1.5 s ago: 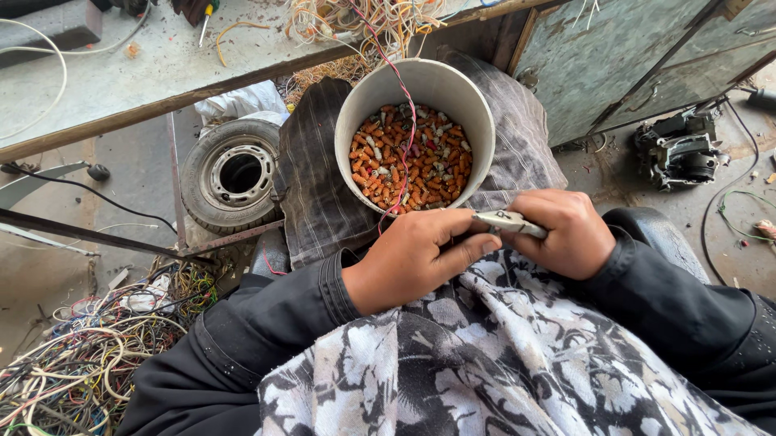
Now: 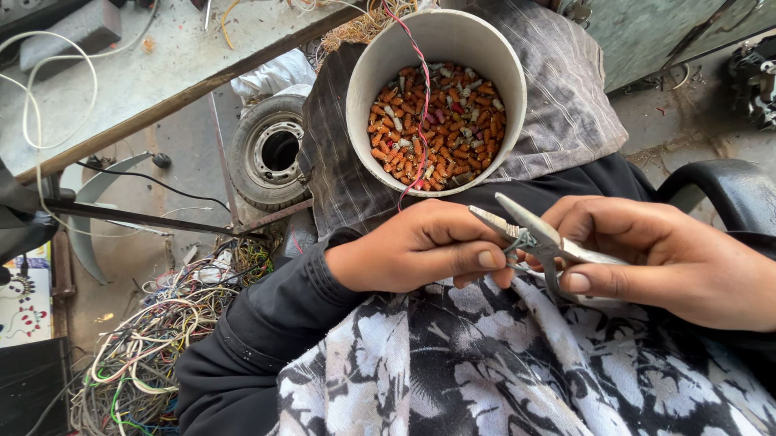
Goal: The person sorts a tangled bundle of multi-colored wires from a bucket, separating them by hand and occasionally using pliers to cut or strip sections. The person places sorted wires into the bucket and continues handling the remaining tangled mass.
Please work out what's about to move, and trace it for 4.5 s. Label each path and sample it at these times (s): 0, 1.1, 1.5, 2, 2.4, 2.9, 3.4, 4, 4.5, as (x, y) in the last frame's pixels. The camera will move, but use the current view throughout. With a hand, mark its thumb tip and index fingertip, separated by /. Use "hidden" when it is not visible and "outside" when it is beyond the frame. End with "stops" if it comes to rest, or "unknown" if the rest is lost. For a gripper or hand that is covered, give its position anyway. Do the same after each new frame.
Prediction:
metal pliers: (548, 243) (581, 96) (558, 124) (526, 146) (527, 146) (522, 146) (525, 150) (529, 158) hidden
folded dark gray wire: (519, 242) (324, 140) (253, 126) (246, 118) (298, 140) (352, 150) (363, 189) hidden hidden
left hand: (492, 255)/(502, 270) (292, 92)/(338, 86) (237, 102)/(224, 51) (246, 103)/(245, 53) (284, 121)/(313, 59) (352, 153)/(382, 126) (355, 198)/(367, 183) (310, 100)/(321, 90) (201, 81)/(187, 83)
right hand: (571, 276)/(556, 265) (584, 121)/(574, 108) (551, 143)/(547, 128) (522, 180)/(532, 140) (520, 183)/(529, 146) (521, 182)/(529, 145) (522, 185)/(529, 144) (527, 189)/(534, 151) (541, 177)/(543, 147)

